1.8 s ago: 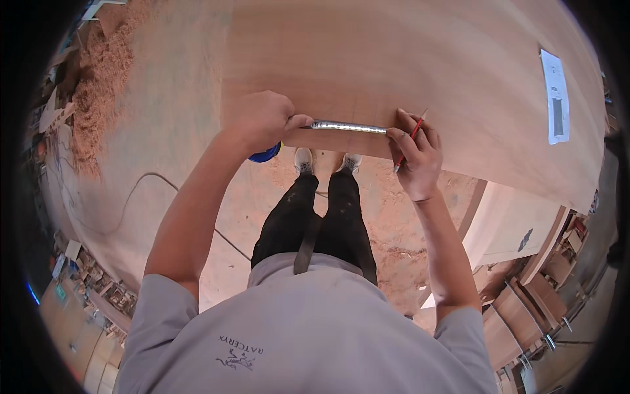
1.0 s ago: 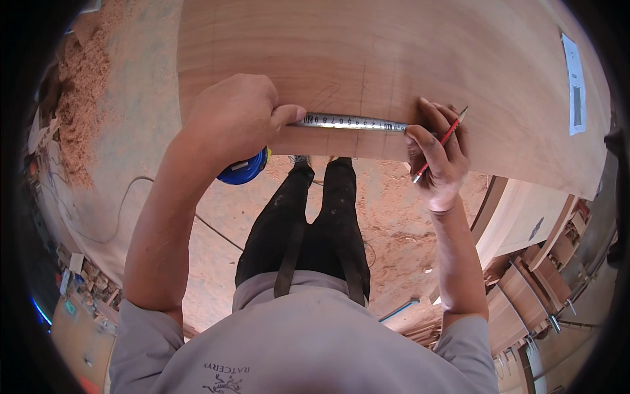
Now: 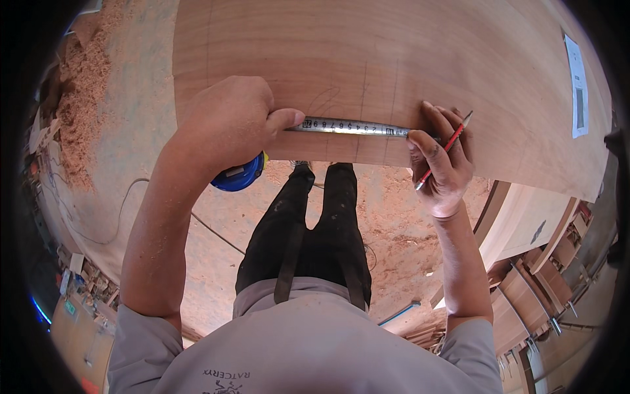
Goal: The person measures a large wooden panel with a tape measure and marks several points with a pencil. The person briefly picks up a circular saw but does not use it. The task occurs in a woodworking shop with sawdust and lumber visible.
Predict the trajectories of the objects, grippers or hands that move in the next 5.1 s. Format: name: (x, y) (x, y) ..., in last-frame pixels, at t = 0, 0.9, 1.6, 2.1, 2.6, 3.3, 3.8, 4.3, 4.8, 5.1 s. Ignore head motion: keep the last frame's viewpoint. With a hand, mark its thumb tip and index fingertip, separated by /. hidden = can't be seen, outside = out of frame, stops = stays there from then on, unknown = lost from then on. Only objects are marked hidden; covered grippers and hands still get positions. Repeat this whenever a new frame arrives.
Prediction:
blue tape measure: (239, 175) (239, 175) (237, 173) (234, 171) (246, 173) (262, 168) (258, 170) (255, 171) (251, 141) (246, 132)
red pencil: (445, 150) (447, 149) (446, 150) (443, 148) (446, 150) (447, 151) (445, 148) (442, 150) (450, 114) (453, 108)
left hand: (296, 115)/(261, 126) (294, 113)/(259, 127) (294, 111)/(257, 125) (292, 111)/(256, 126) (296, 111)/(260, 120) (303, 113)/(272, 119) (298, 115)/(266, 126) (295, 116)/(266, 126) (296, 82)/(271, 90) (292, 69)/(272, 76)
right hand: (408, 138)/(412, 131) (407, 138)/(411, 131) (407, 137)/(412, 130) (407, 136)/(413, 128) (411, 136)/(413, 131) (414, 135)/(417, 130) (413, 136)/(415, 131) (414, 137)/(415, 130) (422, 106)/(425, 97) (421, 102)/(425, 91)

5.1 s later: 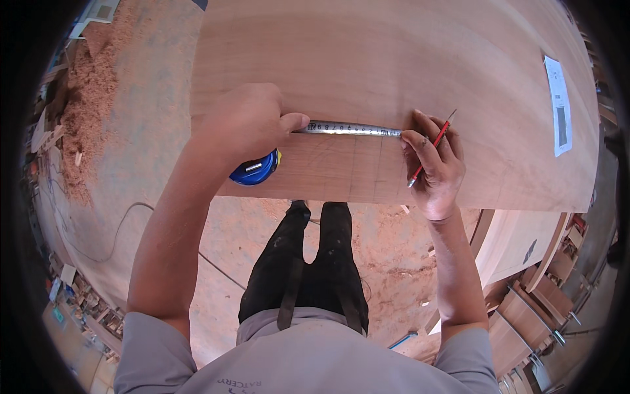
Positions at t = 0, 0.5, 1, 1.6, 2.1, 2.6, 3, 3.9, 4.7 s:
blue tape measure: (255, 169) (249, 168) (244, 165) (243, 163) (245, 166) stops
left hand: (296, 115)/(278, 120) (299, 114)/(272, 120) (301, 113)/(266, 130) (302, 115)/(268, 131) (300, 116)/(267, 131) (301, 117)/(269, 135) (304, 117)/(271, 134) (305, 117)/(270, 134) (302, 113)/(274, 121)
right hand: (406, 143)/(409, 134) (405, 142)/(408, 130) (405, 145)/(407, 132) (405, 145)/(405, 132) (401, 146)/(401, 130) stops

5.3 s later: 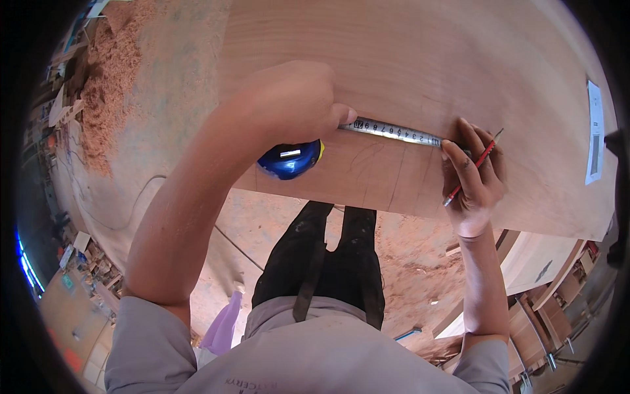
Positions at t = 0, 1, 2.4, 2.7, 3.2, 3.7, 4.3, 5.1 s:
blue tape measure: (290, 159) (309, 138) (314, 146) stops
red pencil: (474, 166) (438, 140) hidden (425, 132) (426, 132) (428, 131) (427, 132) (424, 127)
left hand: (344, 110)/(311, 112) (357, 114)/(321, 99) (363, 120)/(334, 107) (361, 119)/(333, 107) (360, 118)/(333, 106) (363, 119)/(334, 106) (360, 117)/(331, 105) (359, 113)/(329, 106)
right hand: (446, 155)/(449, 142) (417, 111)/(397, 100) unknown

